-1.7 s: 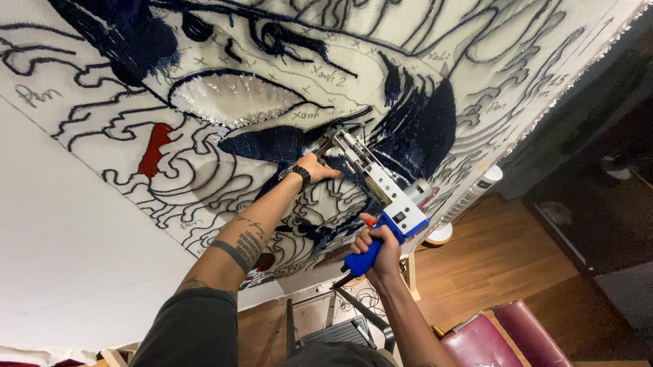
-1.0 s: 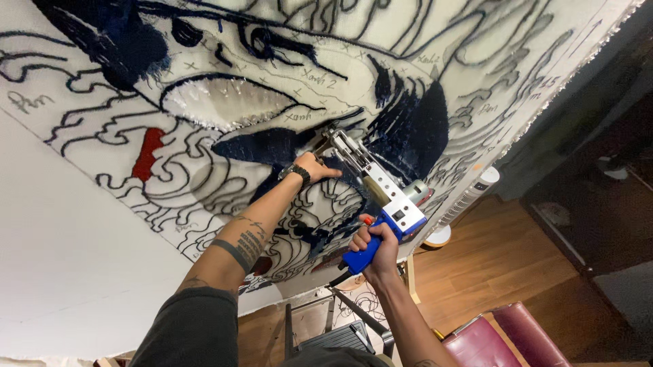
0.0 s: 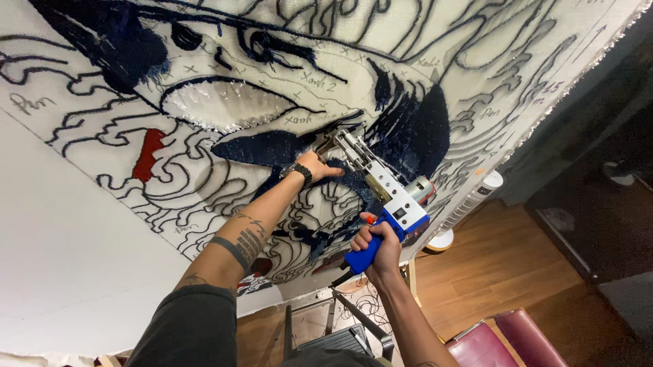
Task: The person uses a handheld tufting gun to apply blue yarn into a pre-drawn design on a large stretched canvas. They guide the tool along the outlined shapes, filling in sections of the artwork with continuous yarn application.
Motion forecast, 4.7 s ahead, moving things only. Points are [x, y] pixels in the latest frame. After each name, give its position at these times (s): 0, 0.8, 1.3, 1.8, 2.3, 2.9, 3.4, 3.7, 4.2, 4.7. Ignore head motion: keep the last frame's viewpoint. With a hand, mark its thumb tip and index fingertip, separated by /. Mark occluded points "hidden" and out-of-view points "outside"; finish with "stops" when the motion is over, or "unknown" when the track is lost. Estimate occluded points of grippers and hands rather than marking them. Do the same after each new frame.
blue and silver tufting gun: [392, 195] [396, 190] [396, 188] [400, 187] [398, 183] [399, 182] [391, 182] [383, 186] stops
left hand: [340, 172]/[321, 173] [344, 170]/[324, 173] [346, 168]/[326, 171] [346, 167]/[329, 171] [349, 167]/[331, 169] [349, 164]/[328, 167] [347, 162]/[325, 163] [340, 155]/[325, 164] [341, 150]/[331, 166] [340, 150]/[332, 164]
right hand: [370, 231]/[363, 215] [376, 226]/[370, 214] [378, 225]/[368, 210] [381, 223]/[371, 207] [383, 222]/[374, 208] [384, 219]/[376, 206] [374, 219]/[366, 203] [361, 220]/[354, 208] [363, 218]/[357, 204] [366, 218]/[361, 205]

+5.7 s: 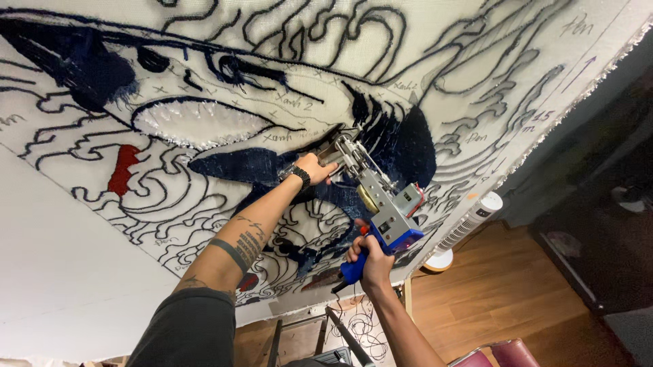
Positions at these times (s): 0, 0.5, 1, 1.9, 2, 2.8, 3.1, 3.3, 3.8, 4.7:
blue and silver tufting gun: [382, 204] [386, 203] [397, 206] [451, 234] [453, 236] [420, 227] [417, 222] [414, 216] [386, 214] [387, 208]
left hand: [336, 165]/[329, 181] [336, 164]/[329, 179] [344, 171]/[340, 181] [396, 202]/[401, 199] [396, 204]/[397, 203] [364, 216]/[358, 218] [359, 215]/[349, 214] [356, 208]/[351, 208] [348, 195]/[334, 196] [339, 183]/[328, 194]
right hand: [359, 242]/[355, 221] [362, 239]/[358, 226] [375, 241]/[368, 224] [434, 284]/[421, 265] [435, 285]/[426, 278] [414, 274]/[397, 254] [409, 268]/[392, 251] [400, 263]/[386, 240] [363, 251]/[358, 234] [360, 246]/[357, 232]

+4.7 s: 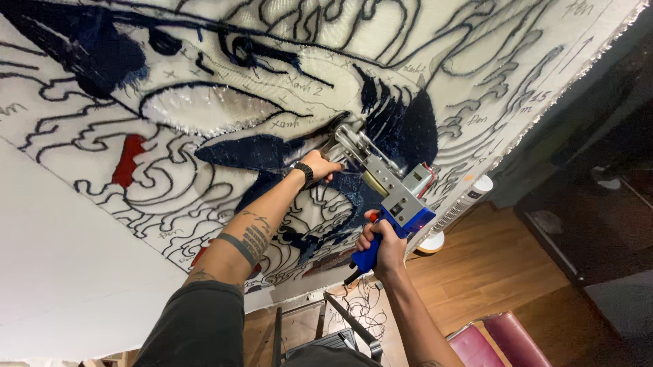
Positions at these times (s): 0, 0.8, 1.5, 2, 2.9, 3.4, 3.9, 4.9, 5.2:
blue and silver tufting gun: [392, 191] [408, 182] [442, 194] [455, 209] [393, 231] [377, 230] [368, 231] [372, 250] [371, 249]
left hand: [342, 169]/[332, 179] [361, 162]/[345, 174] [392, 177]/[388, 175] [402, 188]/[400, 183] [339, 226]/[335, 227] [321, 227]/[319, 228] [317, 228]/[311, 231] [321, 241]/[317, 243] [319, 240]/[315, 240]
right hand: [370, 229]/[365, 215] [390, 225]/[384, 208] [434, 243]/[421, 218] [444, 255]/[431, 238] [387, 264]/[381, 261] [366, 267]/[361, 259] [357, 270]/[352, 261] [361, 288]/[355, 279] [360, 286]/[355, 277]

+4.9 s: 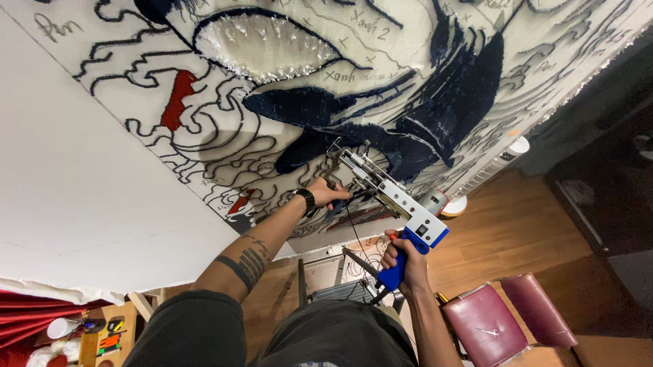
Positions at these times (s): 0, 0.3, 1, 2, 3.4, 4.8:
blue and silver tufting gun: [404, 206] [403, 205] [398, 208] [405, 204] [385, 188] [404, 202]
left hand: [350, 196]/[345, 197] [349, 194]/[344, 194] [353, 191]/[344, 193] [354, 192]/[344, 192] [342, 162]/[337, 156] [355, 165]/[353, 168]
right hand: [392, 241]/[386, 233] [392, 240]/[386, 230] [393, 245]/[392, 239] [399, 240]/[401, 237] [395, 222]/[394, 217] [399, 238]/[400, 235]

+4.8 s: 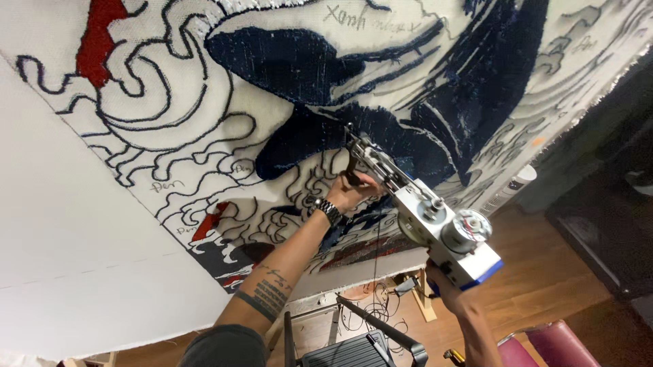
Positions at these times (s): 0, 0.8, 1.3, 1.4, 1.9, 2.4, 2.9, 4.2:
blue and silver tufting gun: [432, 219] [420, 205] [396, 188] [396, 189] [398, 174] [397, 171] [402, 171] [402, 163]
left hand: [362, 176]/[361, 178] [377, 173]/[375, 170] [335, 150]/[334, 152] [344, 159]/[334, 160] [346, 159]/[331, 168] [328, 151]/[322, 151] [336, 148]/[332, 152] [340, 136]/[340, 147]
right hand: [428, 269]/[429, 264] [412, 247]/[432, 227] [414, 242]/[422, 213] [409, 245]/[418, 206] [400, 228]/[404, 243] [419, 219]/[424, 212] [424, 220]/[431, 212] [432, 212]/[434, 201]

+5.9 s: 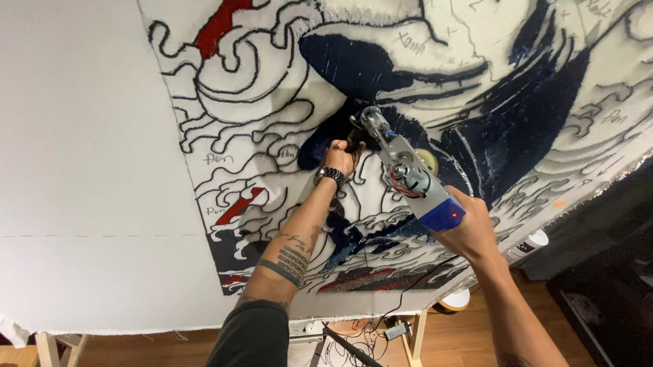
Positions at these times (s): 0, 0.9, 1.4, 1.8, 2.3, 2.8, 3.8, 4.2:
blue and silver tufting gun: [410, 174] [402, 169] [412, 181] [459, 198] [481, 207] [474, 200] [470, 204] [444, 215]
left hand: [335, 131]/[366, 131] [337, 134]/[327, 150] [369, 151]/[362, 148] [407, 179]/[405, 177] [415, 195]/[410, 197] [401, 197]/[396, 196] [408, 189]/[400, 190] [402, 198]/[389, 197]
right hand: [430, 222]/[437, 208] [422, 210]/[425, 207] [426, 225]/[427, 211] [447, 242]/[466, 224] [465, 253]/[472, 250] [469, 249]/[474, 251] [466, 249]/[468, 245] [465, 259]/[473, 247]

